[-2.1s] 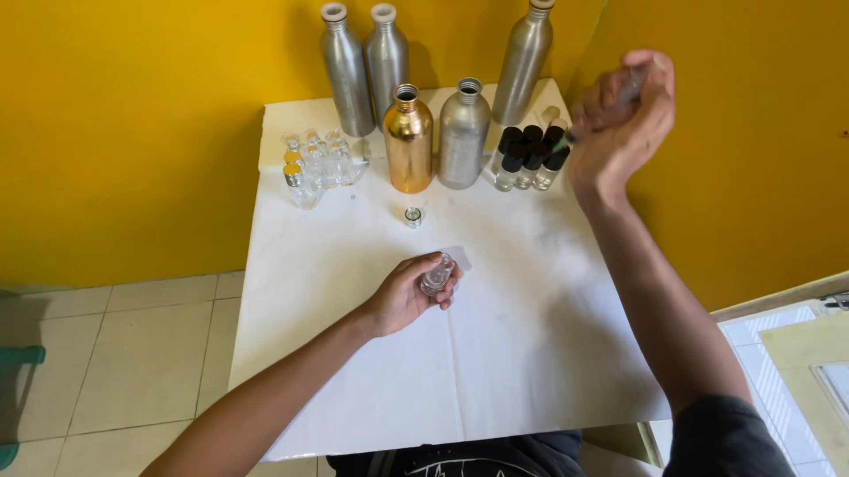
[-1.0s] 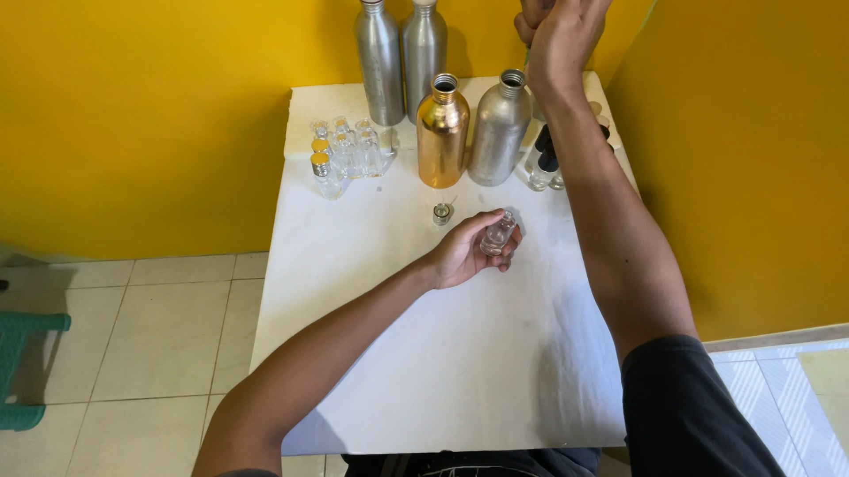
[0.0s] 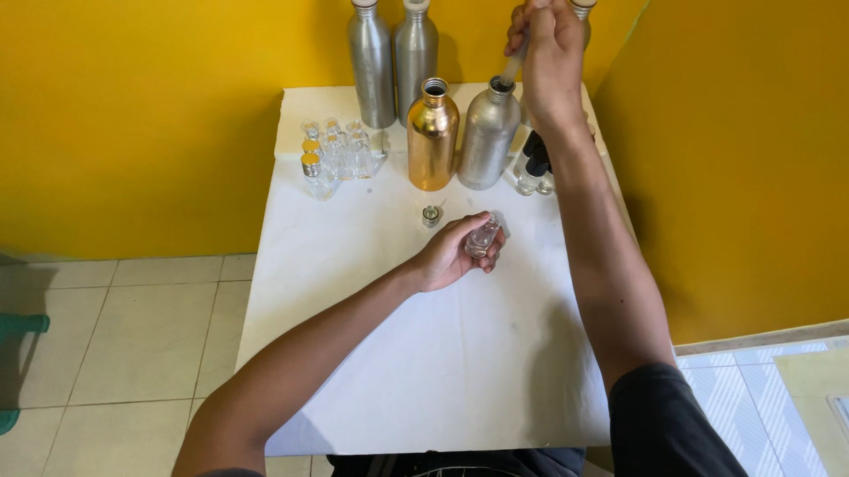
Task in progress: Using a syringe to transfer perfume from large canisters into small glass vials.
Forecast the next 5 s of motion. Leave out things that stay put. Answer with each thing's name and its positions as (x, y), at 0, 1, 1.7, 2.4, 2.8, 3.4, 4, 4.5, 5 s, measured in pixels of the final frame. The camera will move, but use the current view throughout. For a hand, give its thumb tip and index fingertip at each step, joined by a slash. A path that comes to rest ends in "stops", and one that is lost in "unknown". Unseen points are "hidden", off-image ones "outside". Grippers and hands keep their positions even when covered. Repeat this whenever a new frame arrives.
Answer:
clear plastic syringe with green needle hub: (520, 50) (508, 46) (509, 42) hidden hidden (515, 49) (537, 40) (546, 38) (564, 114)
right hand: (535, 8)/(519, 17) (520, 16)/(497, 23) (523, 22)/(499, 27) (511, 20)/(486, 30) (516, 18)/(493, 32) (538, 17)/(512, 21) (578, 8)/(547, 4) (587, 11)/outside unknown

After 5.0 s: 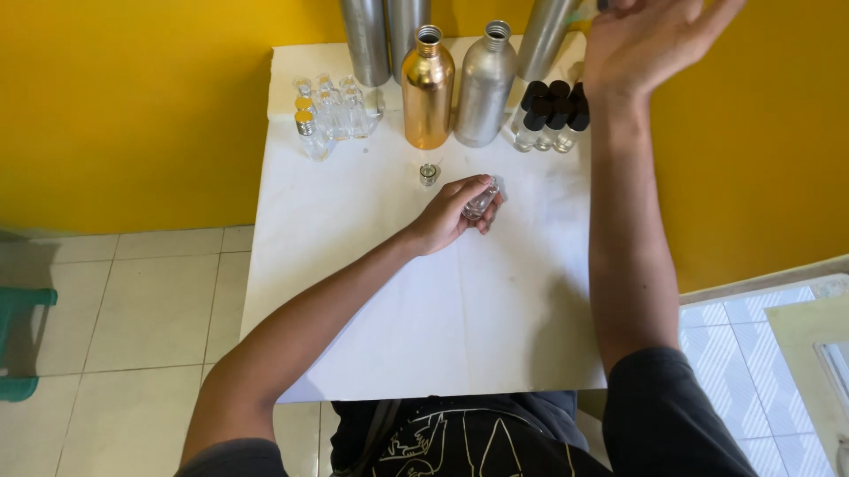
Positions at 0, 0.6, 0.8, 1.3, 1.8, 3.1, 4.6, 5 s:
clear plastic syringe with green needle hub: (572, 69) (592, 165) (594, 173) (560, 209) (574, 207) (588, 213) (566, 208) (557, 210)
small clear glass vial: (482, 200) (479, 251) (484, 249) (485, 253) (492, 250) (499, 260) (483, 244) (484, 245)
left hand: (487, 186)/(499, 208) (480, 222)/(496, 253) (486, 222)/(501, 252) (478, 221)/(500, 247) (493, 236)/(505, 241) (497, 256)/(522, 243) (489, 264)/(482, 236) (490, 263)/(484, 236)

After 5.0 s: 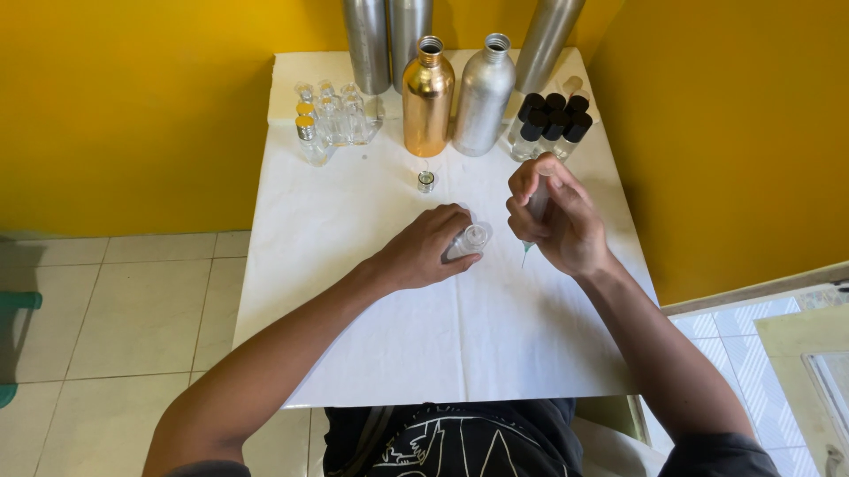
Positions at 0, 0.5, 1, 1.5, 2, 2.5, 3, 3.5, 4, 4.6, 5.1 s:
clear plastic syringe with green needle hub: (539, 201) (576, 2) (537, 0) outside outside outside outside outside outside outside outside
right hand: (554, 176)/(529, 188) outside unknown

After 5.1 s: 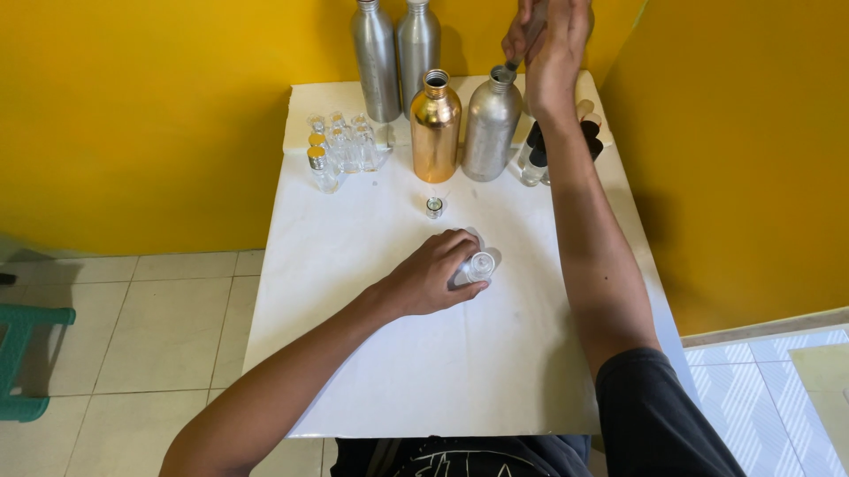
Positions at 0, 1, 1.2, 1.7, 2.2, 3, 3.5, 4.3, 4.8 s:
clear plastic syringe with green needle hub: (536, 25) (514, 34) (526, 27) (545, 32) (670, 10) (595, 213) (580, 220) (583, 223) (581, 228)
right hand: outside (528, 4)/(502, 13) (515, 28)/outside (566, 1)/outside outside (676, 183)/(609, 223) (656, 186)/(594, 228) (638, 189)/(598, 233) (634, 194)/(599, 235)

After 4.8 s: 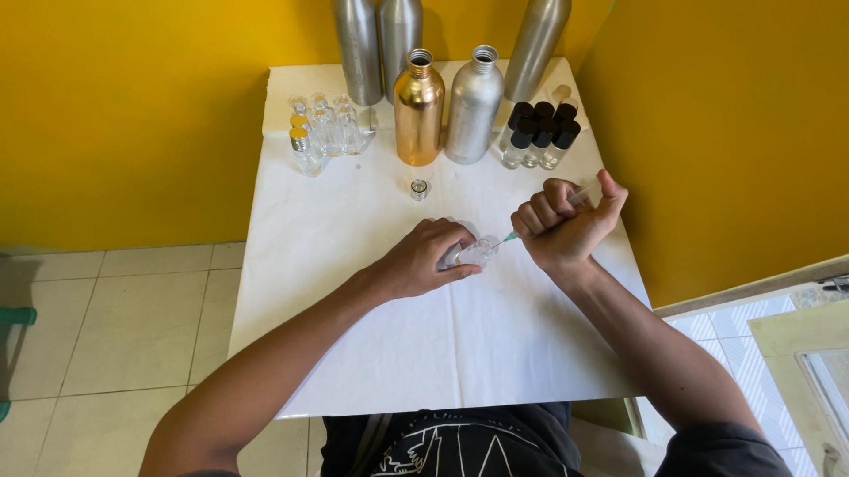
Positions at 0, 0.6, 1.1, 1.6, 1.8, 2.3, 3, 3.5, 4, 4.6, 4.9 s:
clear plastic syringe with green needle hub: (560, 208) (561, 211) (558, 208) (543, 182) (501, 216) (467, 160) (390, 50) (406, 1) outside (414, 15) (421, 13)
left hand: (477, 271)/(473, 247) (478, 274)/(472, 249) (475, 273)/(470, 249) (468, 253)/(468, 222) (464, 226)/(474, 190) (455, 120)/(497, 130) outside/(416, 9) outside outside outside outside
right hand: (610, 173)/(577, 214) (609, 180)/(578, 219) (629, 176)/(577, 214) (559, 172)/(538, 171) (493, 197)/(475, 204) (459, 206)/(460, 172) (472, 273)/(458, 252) (468, 260)/(455, 236) stops

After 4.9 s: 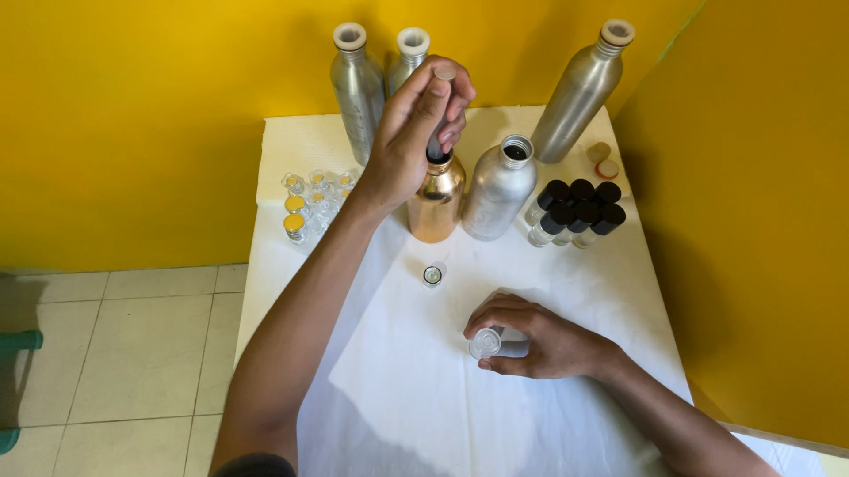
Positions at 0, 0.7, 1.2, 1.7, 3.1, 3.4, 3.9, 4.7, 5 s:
clear plastic syringe with green needle hub: (438, 122) (440, 126) (433, 115) (432, 116) (441, 127) (442, 129) (438, 117) (414, 104) (357, 86)
left hand: (445, 84)/(471, 95) (436, 100)/(465, 109) (431, 89)/(450, 105) (424, 87)/(452, 96) (442, 104)/(461, 120) (448, 107)/(455, 113) (440, 97)/(464, 111) (388, 80)/(430, 113) (286, 61)/(364, 81)

